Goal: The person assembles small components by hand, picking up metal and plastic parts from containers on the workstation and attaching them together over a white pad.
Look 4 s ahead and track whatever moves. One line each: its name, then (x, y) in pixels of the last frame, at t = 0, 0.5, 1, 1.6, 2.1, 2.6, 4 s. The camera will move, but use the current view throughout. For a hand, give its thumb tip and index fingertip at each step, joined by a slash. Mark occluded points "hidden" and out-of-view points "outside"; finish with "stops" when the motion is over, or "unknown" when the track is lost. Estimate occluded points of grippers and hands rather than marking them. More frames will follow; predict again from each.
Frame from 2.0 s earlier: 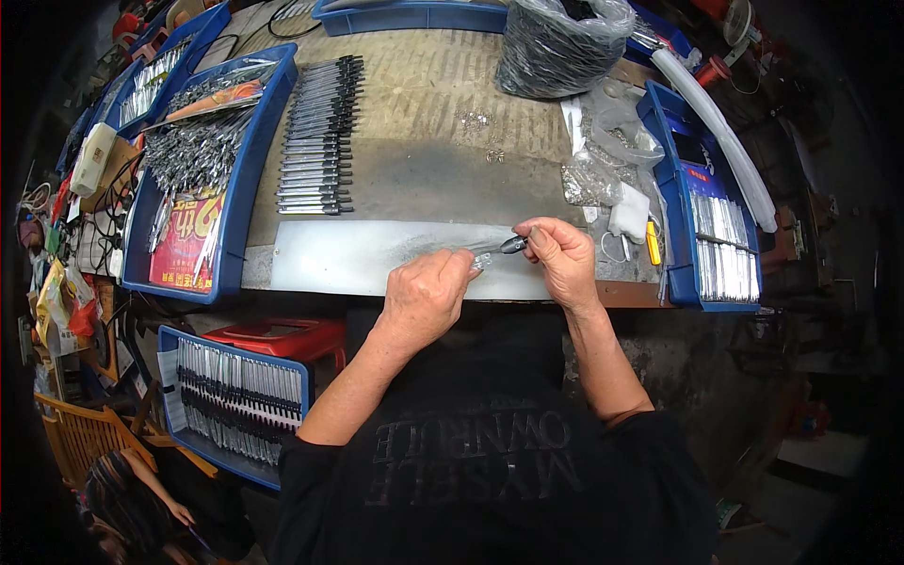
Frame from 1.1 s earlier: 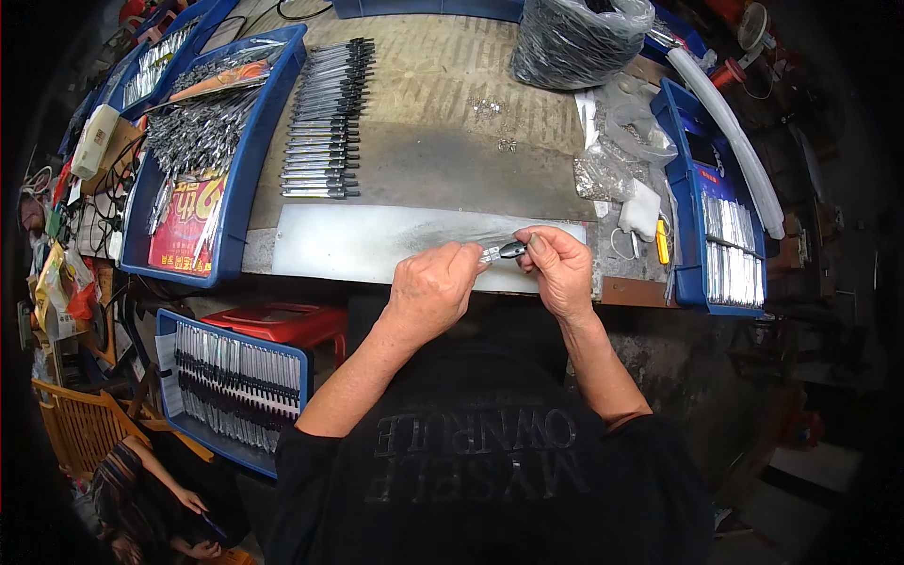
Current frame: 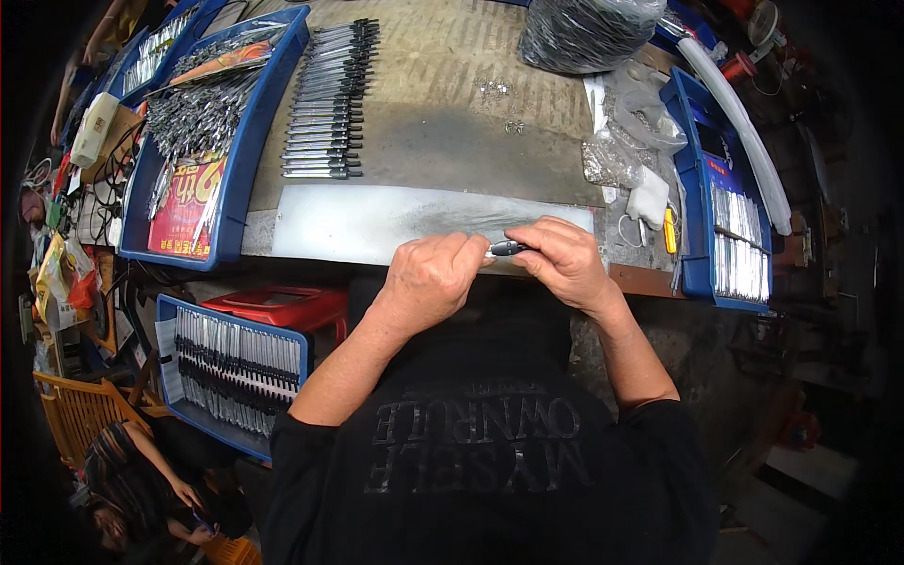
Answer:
silver drawing compass with black head: (492, 250) (494, 265) (496, 257) (499, 254) (499, 250) (497, 239) (482, 217)
left hand: (480, 257)/(477, 245) (481, 269)/(480, 258) (485, 263)/(478, 252) (479, 259)/(483, 248) (483, 256)/(483, 245) (479, 244)/(479, 233) (473, 225)/(463, 221)
right hand: (516, 257)/(513, 235) (511, 278)/(513, 255) (508, 270)/(509, 247) (515, 265)/(519, 242) (517, 261)/(519, 240) (524, 246)/(520, 217) (532, 137)/(530, 132)

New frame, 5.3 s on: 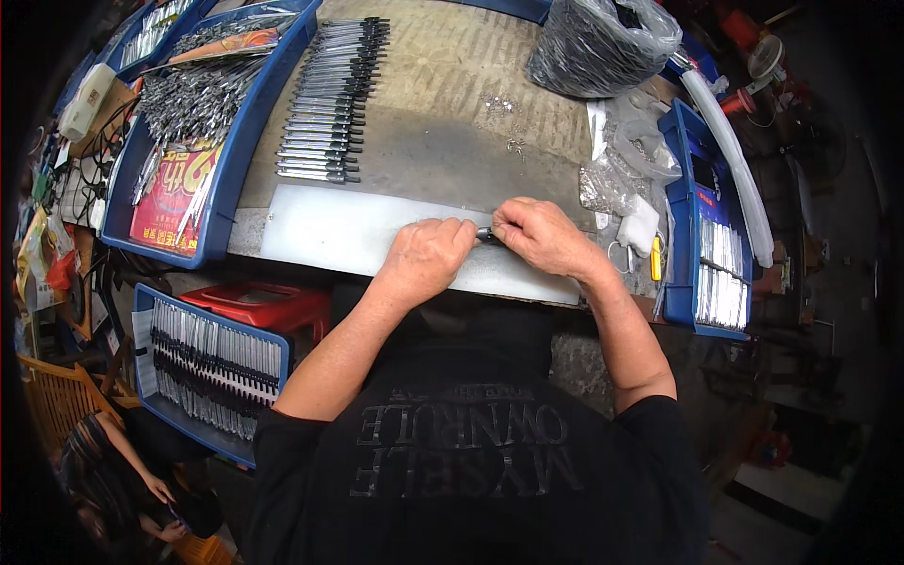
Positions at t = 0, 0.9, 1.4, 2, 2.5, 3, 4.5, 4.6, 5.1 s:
silver drawing compass with black head: (480, 233) (482, 236) (481, 234) (481, 234) (480, 232) (481, 232) (445, 199) (422, 172) (344, 101)
left hand: (470, 242)/(463, 235) (461, 243)/(459, 241) (461, 239)/(458, 238) (467, 242)/(461, 232) (466, 239)/(461, 236) (471, 239)/(462, 235) (432, 209)/(433, 197) (404, 186)/(410, 169) (339, 108)/(340, 98)
right hand: (500, 226)/(507, 226) (496, 224)/(504, 224) (530, 157)/(528, 151) (534, 161)/(536, 156) (530, 162)/(535, 159) (500, 235)/(505, 231) (505, 223)/(504, 216) stops

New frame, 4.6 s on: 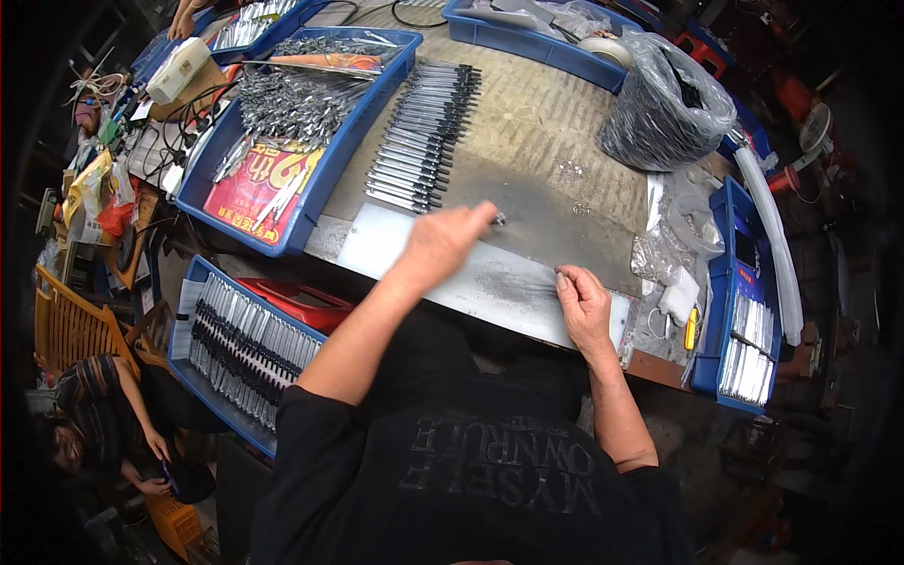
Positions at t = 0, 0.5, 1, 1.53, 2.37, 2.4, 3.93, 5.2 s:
silver drawing compass with black head: (496, 219) (432, 139) hidden hidden hidden hidden hidden hidden
silver metal compass leg with pointed tip: hidden hidden hidden hidden hidden hidden (510, 255) (488, 275)
left hand: (477, 228)/(486, 214) (426, 144)/(429, 136) (426, 140)/(437, 132) (430, 155)/(431, 141) (284, 194)/(283, 187) (284, 194)/(284, 187) (518, 258)/(518, 252) (491, 262)/(488, 261)
right hand: (561, 277)/(561, 270) (557, 279)/(557, 273) (555, 280)/(556, 276) (558, 279)/(558, 275) (557, 278)/(557, 274) (557, 277)/(557, 274) (513, 293)/(509, 293) (730, 311)/(731, 306)

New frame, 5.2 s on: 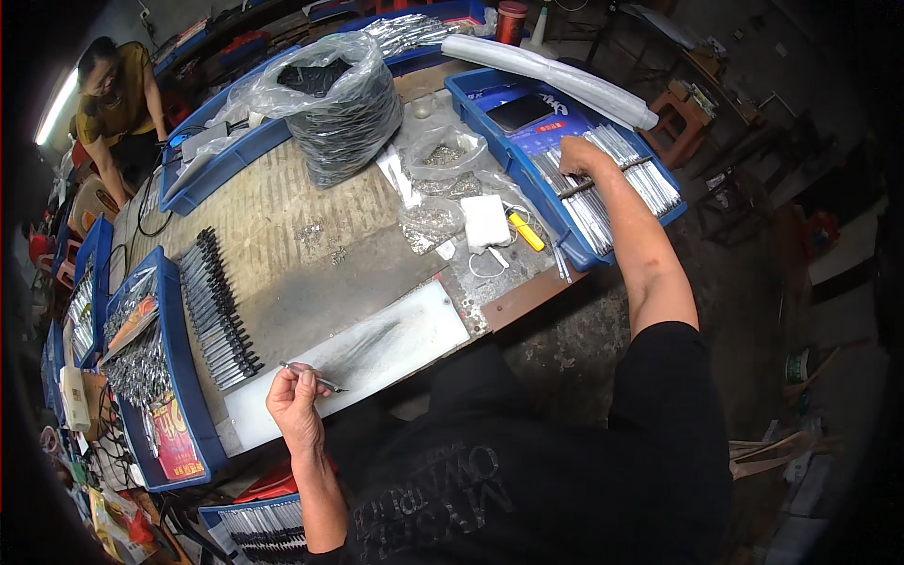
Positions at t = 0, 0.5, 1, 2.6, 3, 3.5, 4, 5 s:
silver metal compass leg with pointed tip: (316, 379) (322, 377) (370, 354) hidden hidden (381, 376) (379, 357) (359, 345)
silver metal compass leg: hidden (534, 133) (404, 321) (383, 356) (382, 356) (385, 375) (384, 359) (362, 348)
left hand: (307, 370)/(308, 369) (311, 366)/(314, 369) (365, 345)/(372, 348) unknown
right hand: (571, 166)/(569, 160) (539, 143)/(545, 143) (413, 329)/(407, 319) (386, 360)/(386, 353) (385, 361)/(387, 356) (386, 342)/(388, 337) (379, 346)/(389, 345) (388, 162)/(396, 161)

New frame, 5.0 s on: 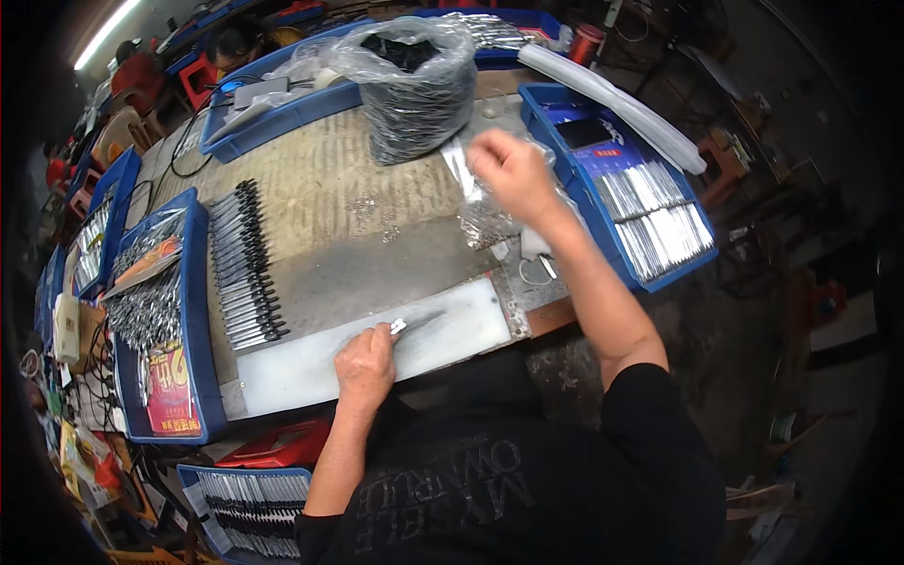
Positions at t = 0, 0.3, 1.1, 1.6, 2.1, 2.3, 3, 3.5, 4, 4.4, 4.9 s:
silver metal compass leg with pointed tip: (394, 328) (398, 331) (402, 332) (394, 331) (418, 343) (420, 351) (429, 357) hidden hidden hidden hidden
silver metal compass leg: (397, 332) (401, 335) (405, 336) (397, 335) (420, 347) (423, 356) (431, 361) hidden hidden hidden hidden
black plastic compass head: hidden hidden hidden (419, 247) (456, 315) (457, 327) (449, 350) (443, 369) (442, 361) (440, 354) (439, 349)
left hand: (390, 335)/(383, 332) (396, 338)/(388, 336) (399, 340)/(393, 336) (391, 338)/(386, 334) (414, 350)/(408, 348) (419, 353)/(410, 353) (421, 364)/(418, 357) (424, 378)/(422, 368) (420, 371)/(417, 359) (420, 366)/(417, 358) (416, 362)/(416, 355)
right hand: (471, 153)/(475, 153) (414, 37)/(415, 32) (401, 35)/(409, 34) (413, 254)/(408, 232) (451, 329)/(441, 306) (456, 339)/(444, 317) (450, 358)/(438, 338) (445, 379)/(436, 360) (447, 369)/(441, 350) (443, 358)/(437, 341) (444, 353)/(437, 337)

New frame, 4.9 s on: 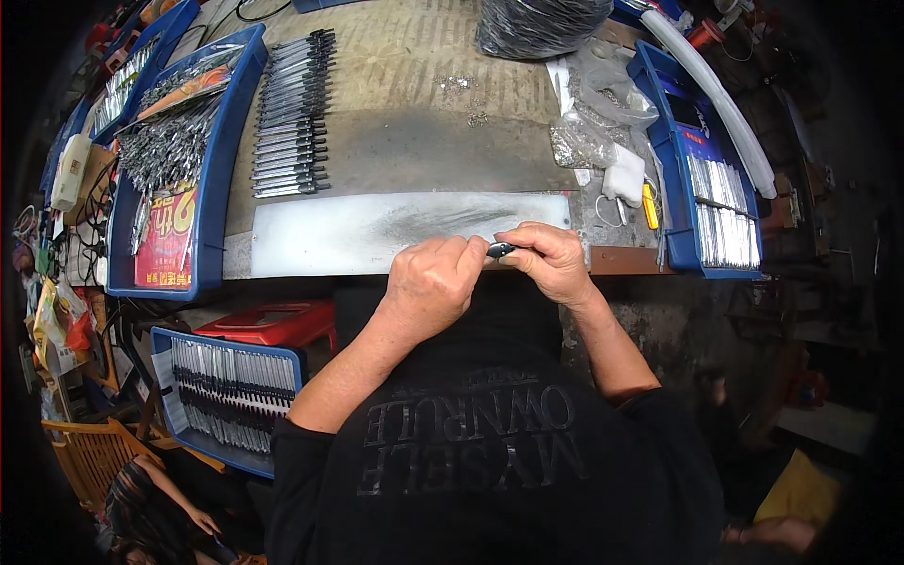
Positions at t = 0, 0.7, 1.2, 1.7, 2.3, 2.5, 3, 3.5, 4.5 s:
black plastic compass head: (501, 250) (491, 228) (480, 219) stops
left hand: (471, 257)/(477, 248) (470, 236)/(466, 228) (460, 230)/(454, 220) (463, 231)/(453, 227) stops
right hand: (503, 256)/(501, 237) (515, 236)/(511, 209) (519, 175)/(517, 163) (492, 116)/(496, 114) (506, 119)/(503, 120) (504, 136)/(505, 139) (481, 207)/(482, 208) (483, 201)/(481, 200) (486, 208)/(485, 204)

